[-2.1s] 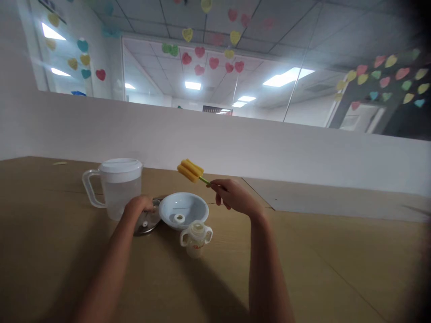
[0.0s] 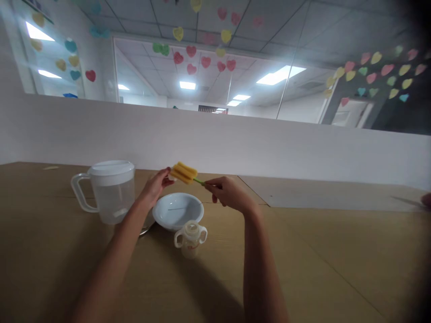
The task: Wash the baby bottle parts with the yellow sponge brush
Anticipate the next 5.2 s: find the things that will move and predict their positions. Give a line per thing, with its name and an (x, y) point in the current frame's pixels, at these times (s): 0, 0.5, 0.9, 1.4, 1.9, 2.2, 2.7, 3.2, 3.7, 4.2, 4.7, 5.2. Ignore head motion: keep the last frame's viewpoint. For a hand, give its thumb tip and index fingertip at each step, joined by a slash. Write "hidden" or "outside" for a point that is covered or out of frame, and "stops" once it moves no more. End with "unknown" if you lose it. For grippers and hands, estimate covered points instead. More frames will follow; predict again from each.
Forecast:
yellow sponge brush with green handle: (194, 179) (198, 183) (200, 179) (196, 179) (195, 177) hidden (206, 172) (200, 160) hidden (195, 192) (197, 185) (197, 185)
clear baby bottle with white handles: (191, 240) (191, 240) (191, 240) (191, 240) (191, 240) (190, 241) (199, 204) (192, 187) (163, 178) (182, 188) stops
white screw collar ring: (170, 176) (173, 170) (163, 176) (141, 213) (143, 222) stops
left hand: (170, 168)/(174, 171) (179, 173)/(173, 159) (168, 182)/(165, 160) (144, 214)/(145, 211) (150, 217)/(149, 210) (199, 237)/(199, 217) (199, 208)/(197, 180) (198, 182)/(194, 172) (178, 179)/(171, 163) (187, 197)/(188, 182) (189, 194)/(188, 178) (190, 195)/(188, 181)
right hand: (207, 185)/(202, 191) (207, 185)/(203, 192) (205, 183)/(202, 191) (209, 184)/(205, 191) (210, 183)/(207, 190) (212, 183)/(208, 190) (207, 176)/(204, 187) (198, 169)/(195, 174) (206, 186)/(201, 194) (204, 195)/(202, 193) (196, 167)/(196, 173) (205, 160)/(199, 175)

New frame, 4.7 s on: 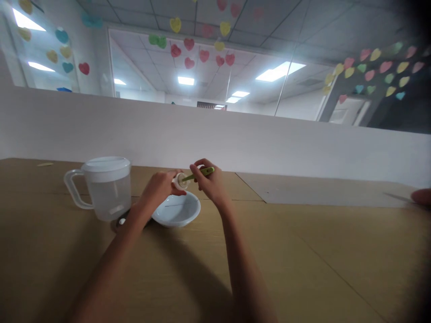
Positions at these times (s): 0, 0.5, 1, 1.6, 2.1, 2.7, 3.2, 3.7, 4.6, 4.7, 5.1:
yellow sponge brush with green handle: (187, 179) (187, 178) (211, 174) (205, 202) (201, 219) stops
clear baby bottle with white handles: (176, 183) (176, 184) (170, 194) (181, 192) (192, 216) (186, 237) stops
bottle straw with white disc and weight: hidden hidden hidden hidden hidden hidden hidden hidden (149, 177) (155, 179) (172, 184)
thin wire straw brush: hidden hidden hidden hidden hidden hidden hidden hidden (201, 172) (201, 165) (193, 162)
left hand: (186, 191)/(185, 174) (186, 191)/(185, 178) (175, 202)/(182, 192) (192, 192)/(184, 170) (201, 219)/(201, 204) (194, 238)/(198, 220) (185, 201)/(185, 196) (141, 203)/(143, 206) (149, 174)/(149, 174) (156, 175)/(157, 176) (171, 179)/(172, 183)
right hand: (192, 164)/(192, 170) (201, 156)/(196, 171) (227, 158)/(225, 168) (211, 199)/(209, 199) (207, 198)/(207, 200) (202, 195)/(202, 196) (203, 197)/(203, 194) unknown

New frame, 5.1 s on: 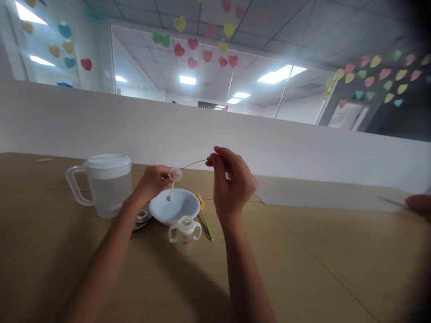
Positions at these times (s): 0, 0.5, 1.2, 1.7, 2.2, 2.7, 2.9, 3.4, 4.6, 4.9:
bottle straw with white disc and weight: (173, 183) (174, 184) (174, 182) (176, 184) (176, 184) (173, 183) (172, 184) (174, 186) (177, 193) (186, 187)
thin wire straw brush: (196, 162) (193, 166) (196, 170) (205, 162) (199, 165) (193, 168) (196, 167) (189, 170) (185, 177) (190, 177)
left hand: (172, 178)/(172, 182) (174, 177)/(170, 185) (180, 179)/(177, 183) (181, 182)/(180, 184) (181, 181)/(180, 185) (179, 182)/(178, 183) (180, 182)/(180, 182) (181, 183)/(182, 184) (188, 185)/(183, 192) (190, 186)/(190, 188)
right hand: (219, 156)/(212, 146) (211, 158)/(201, 150) (202, 162)/(196, 159) (195, 166)/(191, 165) (192, 168)/(187, 167) (193, 165)/(189, 168) (195, 163)/(192, 167) (193, 164)/(191, 168) (186, 172)/(183, 176) (189, 169)/(187, 173)

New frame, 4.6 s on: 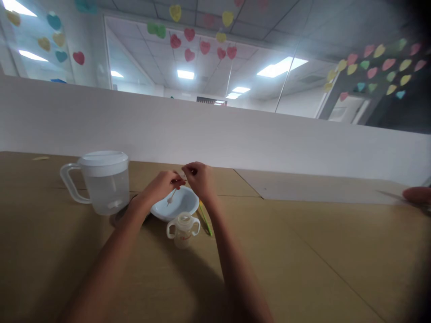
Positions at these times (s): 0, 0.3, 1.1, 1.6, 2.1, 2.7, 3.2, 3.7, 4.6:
bottle straw with white disc and weight: (175, 189) (184, 183) (187, 186) (190, 182) (186, 186) (183, 187) (186, 181) (179, 180) hidden
thin wire straw brush: (183, 173) (188, 173) (191, 174) (199, 169) (194, 170) (201, 169) (207, 168) (223, 161) hidden
left hand: (186, 182)/(181, 189) (188, 182)/(188, 184) (186, 191)/(190, 190) (191, 186)/(193, 183) (190, 184)/(193, 183) (188, 182)/(191, 181) (187, 183)/(190, 183) (179, 179)/(182, 179) (134, 198)/(133, 198)
right hand: (184, 168)/(181, 172) (187, 165)/(185, 169) (191, 163)/(189, 168) (203, 159)/(203, 162) (196, 160)/(194, 165) (189, 168)/(189, 171) (220, 156)/(219, 161) (242, 151)/(241, 156) (198, 189)/(197, 190)

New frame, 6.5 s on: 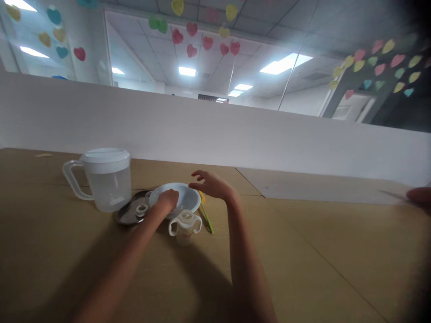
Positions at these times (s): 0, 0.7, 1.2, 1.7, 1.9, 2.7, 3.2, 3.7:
white screw collar ring: (141, 210) (141, 210) (141, 210) (141, 210) (147, 205) (182, 174) (189, 168) (191, 204)
bottle straw with white disc and weight: (182, 185) (183, 184) (190, 197) hidden hidden hidden hidden hidden
clear silicone nipple: (186, 173) (187, 173) (196, 180) (185, 213) (184, 212) (184, 212) (184, 212) hidden
right hand: (190, 185)/(190, 177) (182, 179)/(180, 170) (193, 186)/(191, 182) (183, 221)/(189, 208) (179, 218)/(185, 201) (171, 181)/(168, 161) (179, 172)/(182, 163) (184, 204)/(188, 195)

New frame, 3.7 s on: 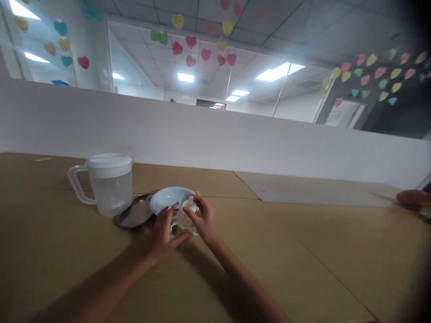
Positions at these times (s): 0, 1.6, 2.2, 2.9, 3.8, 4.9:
yellow sponge brush with green handle: (199, 196) (205, 242) (242, 226) (232, 216) (202, 227) (202, 227)
clear baby bottle with white handles: (183, 227) (175, 232) (174, 231) (175, 231) stops
white screw collar ring: (190, 207) (176, 222) stops
left hand: (186, 230)/(178, 206) (173, 230)/(172, 212) (174, 230)/(172, 212) (174, 228)/(173, 212) (178, 227)/(175, 211) (178, 229)/(175, 212)
right hand: (183, 207)/(187, 199) (228, 260)/(215, 249) (256, 243)/(249, 244) (245, 227)/(241, 228) (195, 199)/(194, 203) (178, 207)/(173, 206)

